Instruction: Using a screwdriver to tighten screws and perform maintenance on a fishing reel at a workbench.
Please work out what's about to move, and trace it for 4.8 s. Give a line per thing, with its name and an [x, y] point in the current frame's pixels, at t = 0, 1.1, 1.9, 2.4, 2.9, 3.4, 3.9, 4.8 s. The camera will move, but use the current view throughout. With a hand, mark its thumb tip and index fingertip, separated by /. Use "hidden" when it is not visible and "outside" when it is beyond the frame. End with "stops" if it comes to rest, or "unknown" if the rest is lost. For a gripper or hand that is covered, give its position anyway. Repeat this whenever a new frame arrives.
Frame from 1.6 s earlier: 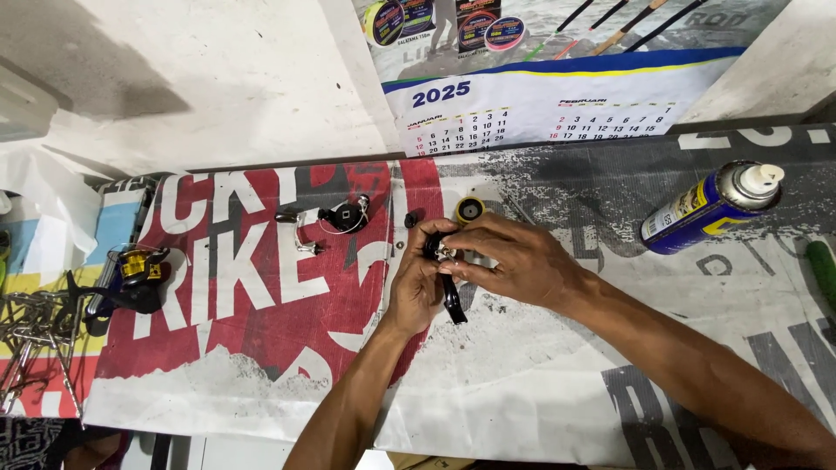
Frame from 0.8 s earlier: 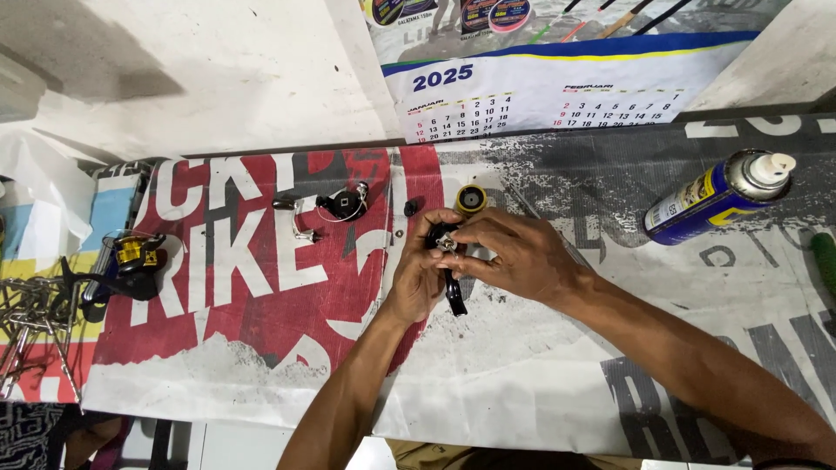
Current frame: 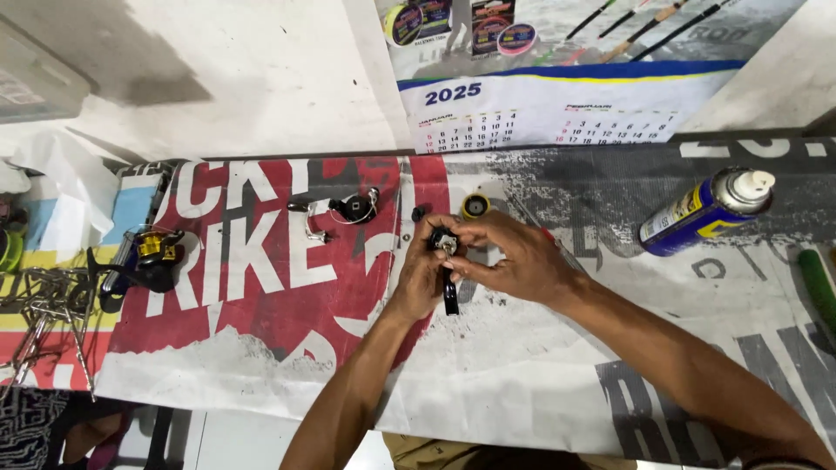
black fishing reel body: [445, 253] [446, 255] [446, 253] [446, 253] [443, 252] [429, 246] [433, 246] [446, 253]
left hand: [444, 249]/[453, 219] [441, 254]/[453, 225] [441, 252]/[455, 221] [439, 255]/[453, 219] [438, 252]/[450, 221] [425, 247]/[433, 214] [428, 247]/[437, 214] [451, 255]/[459, 220]
right hand: [455, 265]/[457, 228] [451, 262]/[450, 236] [450, 259]/[451, 234] [452, 257]/[452, 234] [455, 263]/[453, 232] [511, 287]/[508, 286] [495, 302]/[500, 298] [468, 246]/[469, 240]

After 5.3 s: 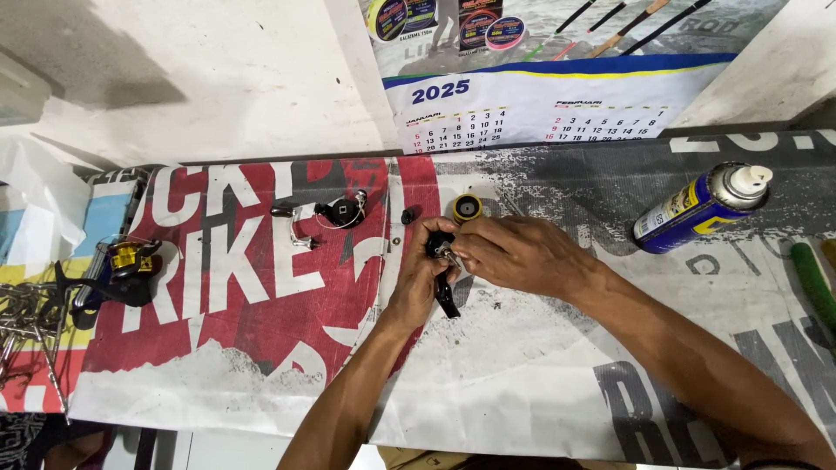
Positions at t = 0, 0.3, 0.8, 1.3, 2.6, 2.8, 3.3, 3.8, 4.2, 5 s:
red-handled screwdriver: [533, 230] hidden hidden hidden hidden hidden hidden hidden hidden [557, 228]
left hand: [448, 261]/[453, 224] [445, 260]/[451, 223] [447, 262]/[452, 226] [446, 259]/[451, 224] [446, 258]/[452, 227] [444, 256]/[450, 229] [442, 255]/[449, 232] [438, 253]/[445, 233] stops
right hand: [466, 251]/[466, 248] [467, 247]/[464, 243] [464, 250]/[465, 250] [468, 253]/[457, 244] [459, 248]/[455, 224] [459, 250]/[455, 223] [456, 248]/[453, 224] [461, 249]/[454, 221] [532, 266]/[522, 233] [582, 238]/[583, 210]

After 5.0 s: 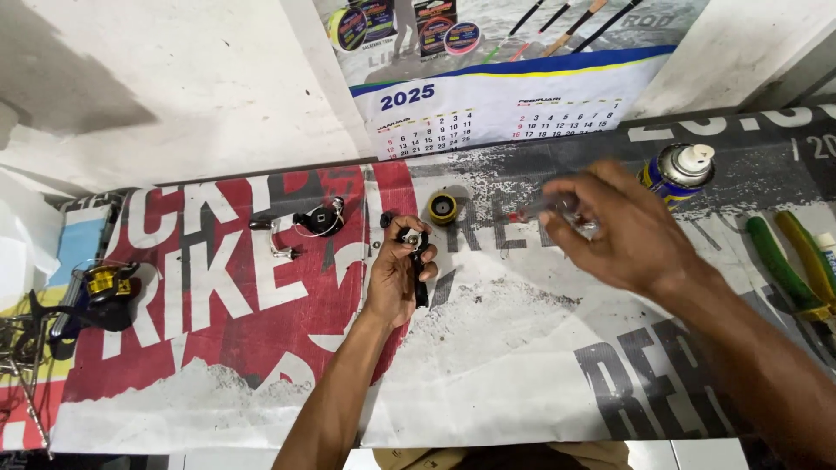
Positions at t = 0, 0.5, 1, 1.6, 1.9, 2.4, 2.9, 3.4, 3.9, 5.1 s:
red-handled screwdriver: [525, 217] [452, 181] [419, 180] [419, 182] [417, 183] [418, 185] [410, 198] hidden hidden hidden
left hand: [412, 248]/[417, 232] [409, 246]/[412, 230] [409, 245]/[413, 230] [409, 243]/[412, 228] [410, 245]/[413, 228] [409, 245]/[412, 228] [408, 243]/[409, 224] [404, 239]/[404, 225] [404, 239]/[403, 221] [400, 246]/[404, 217]
right hand: [548, 224]/[547, 198] [474, 108]/[464, 49] [429, 176]/[418, 134] [429, 177]/[415, 135] [426, 174]/[413, 135] [428, 177]/[414, 136] [404, 219]/[398, 166] [409, 220]/[379, 184] [405, 221]/[389, 176] [412, 253]/[399, 200]

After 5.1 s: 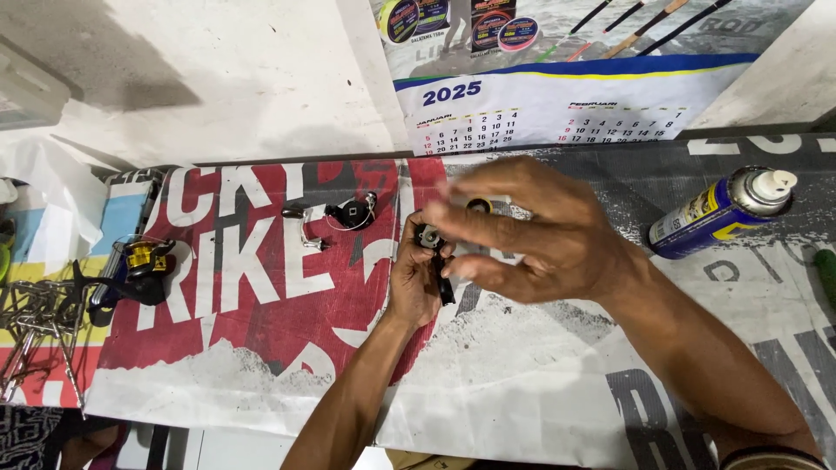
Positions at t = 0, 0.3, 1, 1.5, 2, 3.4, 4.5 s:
red-handled screwdriver: hidden hidden [459, 227] hidden hidden hidden [578, 297]
right hand: [452, 270]/[444, 215] [457, 262]/[444, 207] [475, 238]/[446, 200] [445, 255]/[448, 228] [486, 252]/[435, 220] [452, 250]/[439, 218] [600, 313]/[581, 287]

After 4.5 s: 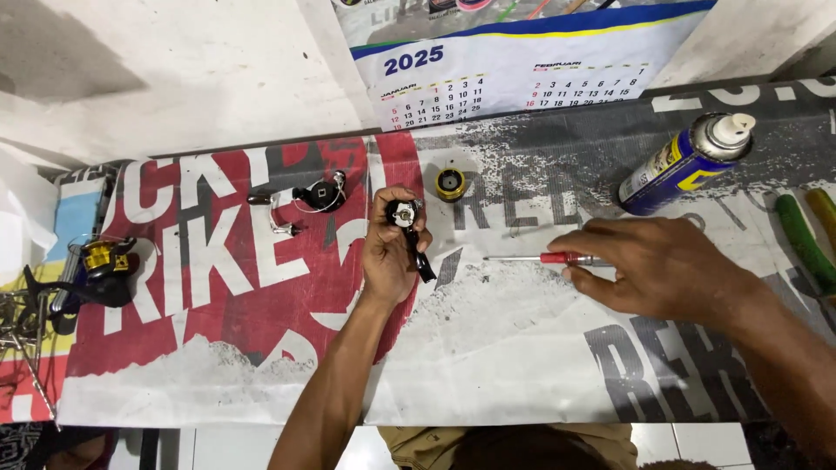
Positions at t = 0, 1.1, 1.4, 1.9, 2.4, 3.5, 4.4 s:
red-handled screwdriver: [551, 258] [553, 273] [550, 270] [559, 274] [487, 275] [490, 277] [499, 265]
left hand: [399, 232]/[406, 202] [437, 217]/[419, 202] [436, 217]/[419, 200] [440, 218]/[422, 198] [418, 219]/[402, 185] [420, 236]/[410, 183] [419, 237]/[412, 183]
right hand: [573, 272]/[554, 249] [574, 283]/[554, 265] [572, 282]/[548, 261] [584, 286]/[558, 268] [504, 278]/[491, 275] [502, 279]/[486, 272] [507, 278]/[498, 285]

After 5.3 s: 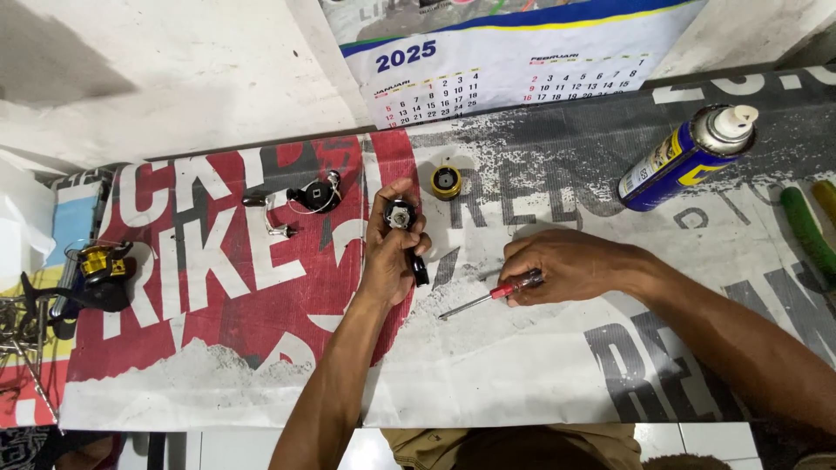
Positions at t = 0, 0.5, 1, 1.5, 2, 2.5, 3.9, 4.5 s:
red-handled screwdriver: [500, 291] [492, 275] [444, 207] [441, 206] [443, 203] [442, 191] [447, 191] [449, 202]
left hand: [417, 239]/[409, 184] [387, 226]/[410, 170] [395, 230]/[406, 177] [403, 235]/[407, 182] [407, 237]/[409, 183] [410, 240]/[404, 180] [417, 224]/[385, 171] [413, 222]/[387, 172]
right hand: [516, 302]/[508, 298] [518, 281]/[500, 278] [432, 235]/[436, 225] [432, 236]/[428, 221] [431, 234]/[429, 217] [433, 235]/[435, 213] [442, 225]/[447, 201] [440, 223]/[450, 200]

